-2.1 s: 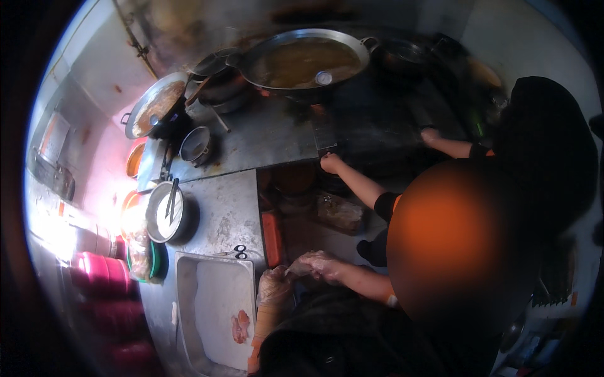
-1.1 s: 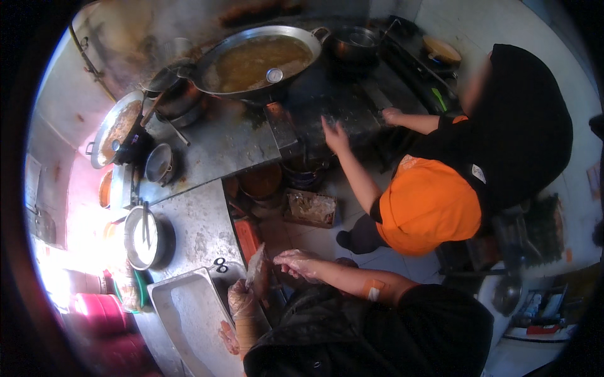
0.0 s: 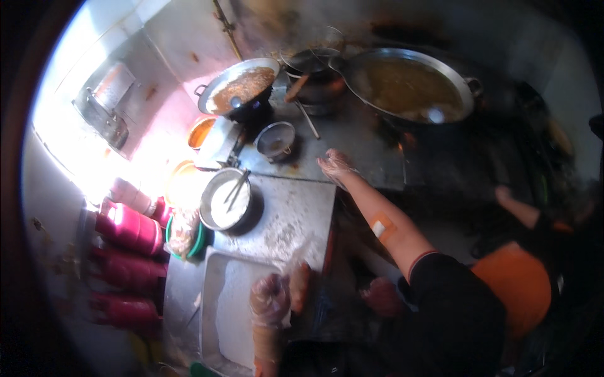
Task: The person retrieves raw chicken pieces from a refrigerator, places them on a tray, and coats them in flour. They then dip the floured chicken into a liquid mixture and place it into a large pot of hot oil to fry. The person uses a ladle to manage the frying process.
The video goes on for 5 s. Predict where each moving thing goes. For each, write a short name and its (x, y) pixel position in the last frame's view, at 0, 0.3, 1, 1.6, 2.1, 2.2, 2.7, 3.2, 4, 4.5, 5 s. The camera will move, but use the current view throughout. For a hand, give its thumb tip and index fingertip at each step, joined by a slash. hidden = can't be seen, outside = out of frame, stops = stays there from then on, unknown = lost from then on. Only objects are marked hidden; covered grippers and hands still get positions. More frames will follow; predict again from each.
clear plastic bag of raw chicken: (298, 281) (301, 245) (296, 252) (297, 256) (303, 254) (302, 253) (301, 251) (301, 251) (302, 255) (297, 258) (294, 247)
long-handled metal ladle: (308, 121) (303, 114) (337, 165) (426, 96) (417, 98) (414, 96) (407, 85) (400, 75) (408, 57) (365, 104) (302, 106)
left hand: (282, 278)/(282, 287) (276, 253)/(278, 263) (275, 255)/(272, 265) (273, 253)/(272, 263) (271, 249)/(267, 263) (272, 248)/(267, 263) (271, 249)/(269, 260) (271, 251)/(268, 264) (276, 253)/(272, 265) (278, 257)/(274, 269) (282, 258)/(280, 262)
right hand: (320, 160)/(330, 155) (302, 127)/(308, 132) (393, 199)/(397, 189) (454, 81)/(462, 80) (432, 108)/(431, 106) (428, 108)/(427, 105) (421, 92)/(421, 88) (421, 87)/(420, 85) (433, 72)/(431, 70) (400, 131)/(396, 138) (325, 121)/(328, 126)

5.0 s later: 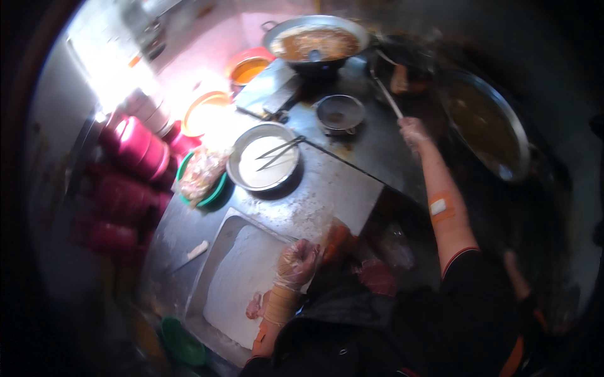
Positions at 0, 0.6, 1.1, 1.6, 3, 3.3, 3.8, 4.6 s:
clear plastic bag of raw chicken: (333, 241) (337, 234) (292, 329) outside outside outside outside (200, 371)
long-handled metal ladle: (386, 94) (369, 102) (367, 121) stops
white-handled knife: (191, 256) (191, 256) (191, 256) (191, 256) (176, 262) (200, 324) (231, 353) (230, 365)
left hand: (316, 248)/(313, 251) (327, 249)/(327, 247) (263, 327)/(266, 336) outside outside (194, 376)/outside outside (191, 376)/(183, 371)
right hand: (400, 118)/(399, 124) (362, 128)/(367, 124) (348, 253)/(315, 250) (221, 370)/(227, 370) (187, 262)/(184, 258) (229, 331)/(227, 323) (265, 359)/(262, 350) (259, 372)/(256, 360)

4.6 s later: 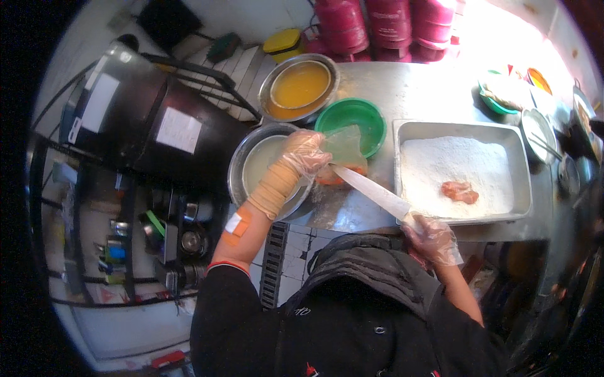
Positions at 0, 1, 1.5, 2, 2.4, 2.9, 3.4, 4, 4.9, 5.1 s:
clear plastic bag of raw chicken: (342, 162) (338, 190) (332, 190) (326, 190) (310, 189) (312, 192) (318, 194) (322, 192) (315, 195) (297, 197)
white-handled knife: (376, 193) (358, 161) (417, 178) (391, 193) (388, 183) (383, 168) stops
left hand: (322, 154)/(318, 142) (327, 173)/(324, 178) (305, 172)/(304, 175) (299, 171)/(301, 168) (300, 176)/(302, 173) (297, 174)/(298, 171) (303, 177)/(304, 170) (303, 171)/(301, 164) (274, 168)/(280, 170) (273, 173)/(279, 175)
right hand: (409, 229)/(417, 218) (365, 210)/(382, 195) (397, 227)/(408, 214) (380, 222)/(390, 216) (329, 191)/(329, 177) (331, 187)/(327, 173) (330, 182)/(328, 178) (322, 188)/(326, 182) (350, 202)/(348, 192) (321, 204)/(323, 199)

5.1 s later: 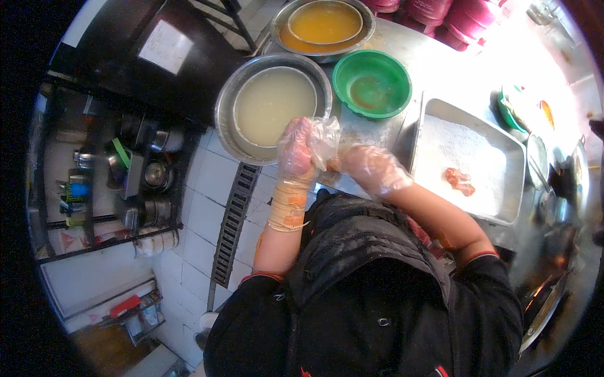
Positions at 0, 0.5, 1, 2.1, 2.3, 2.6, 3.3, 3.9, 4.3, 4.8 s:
clear plastic bag of raw chicken: (327, 156) (326, 153) (349, 152) (344, 152) (335, 159) (319, 186) (174, 229) (148, 194) (138, 150) (153, 121)
handful of raw chicken pieces: hidden hidden (418, 166) (465, 168) stops
black lower refrigerator door: (175, 58) (175, 58) (175, 58) (175, 58) (175, 58) (175, 58) (175, 58) (159, 61) (155, 73) (194, 47)
left hand: (310, 121)/(316, 125) (305, 122)/(313, 123) (299, 101)/(314, 104) (346, 169)/(331, 142) (343, 168)/(334, 155) (306, 192)/(303, 185) (163, 233)/(161, 230) (139, 198)/(138, 196) (126, 148)/(131, 144) (143, 116)/(144, 116)
right hand: (350, 168)/(351, 162) (331, 164)/(341, 156) (421, 147)/(419, 133) (360, 162)/(357, 158) (354, 166)/(348, 157) (321, 178)/(313, 172) (134, 136)/(132, 118) (119, 104)/(117, 89) (113, 97)/(118, 76) (166, 72)/(177, 55)

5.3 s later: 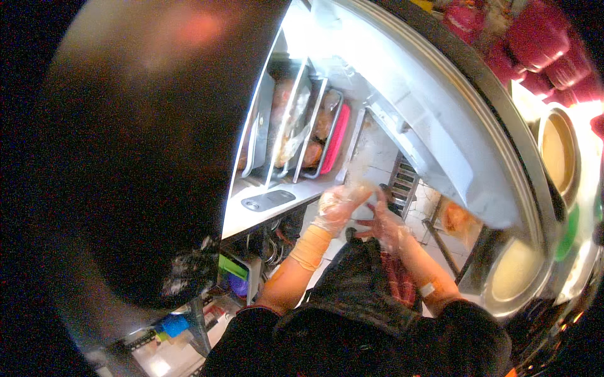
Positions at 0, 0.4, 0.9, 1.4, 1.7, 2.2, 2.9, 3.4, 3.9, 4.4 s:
clear plastic bag of raw chicken: (355, 191) (337, 165) (343, 138) (321, 114) (307, 103) (320, 101) (308, 99) hidden hidden hidden
black lower refrigerator door: (448, 132) (448, 132) (448, 132) (448, 132) (448, 132) (448, 132) (448, 132) (449, 131) (391, 150) (405, 197)
metal tray of bagged meat: (291, 123) (291, 123) (287, 117) (287, 119) (292, 129) (314, 140) (314, 126) (320, 149) hidden hidden
left hand: (357, 192)/(362, 185) (363, 185)/(360, 179) (303, 147)/(287, 139) (297, 150)/(290, 141) (301, 154)/(297, 148) (313, 163)/(310, 154) (314, 159)/(307, 150) (387, 213)/(388, 203) (425, 218)/(428, 200) (422, 230)/(416, 222)
right hand: (382, 197)/(381, 195) (351, 154)/(343, 159) (354, 129)/(347, 128) (336, 112)/(333, 108) (317, 97)/(315, 89) (315, 117)/(325, 95) (377, 178)/(390, 161) (535, 191)/(543, 170) (473, 331)/(477, 314) (477, 362)/(476, 359)

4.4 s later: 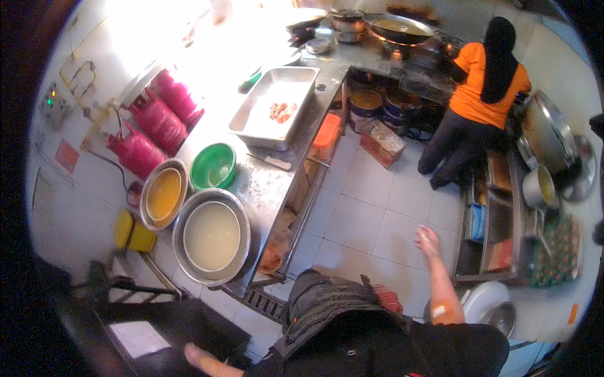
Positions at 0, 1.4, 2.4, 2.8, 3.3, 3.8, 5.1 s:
handful of raw chicken pieces: (278, 110) (284, 116) (291, 128) (295, 126) (293, 124) (281, 122) (287, 126)
black lower refrigerator door: (170, 337) (139, 248) stops
left hand: (187, 335)/(188, 335) (285, 107)/(281, 116) (280, 122)/(272, 129) (285, 120)/(279, 129) (284, 113)/(280, 120) (283, 116)/(271, 121) (278, 127)/(276, 134)
right hand: (416, 229)/(417, 227) (281, 111)/(280, 116) (284, 119)/(287, 126) (283, 119)/(286, 121) (291, 122)/(293, 123) (295, 123)/(275, 118) (294, 120)/(288, 119)

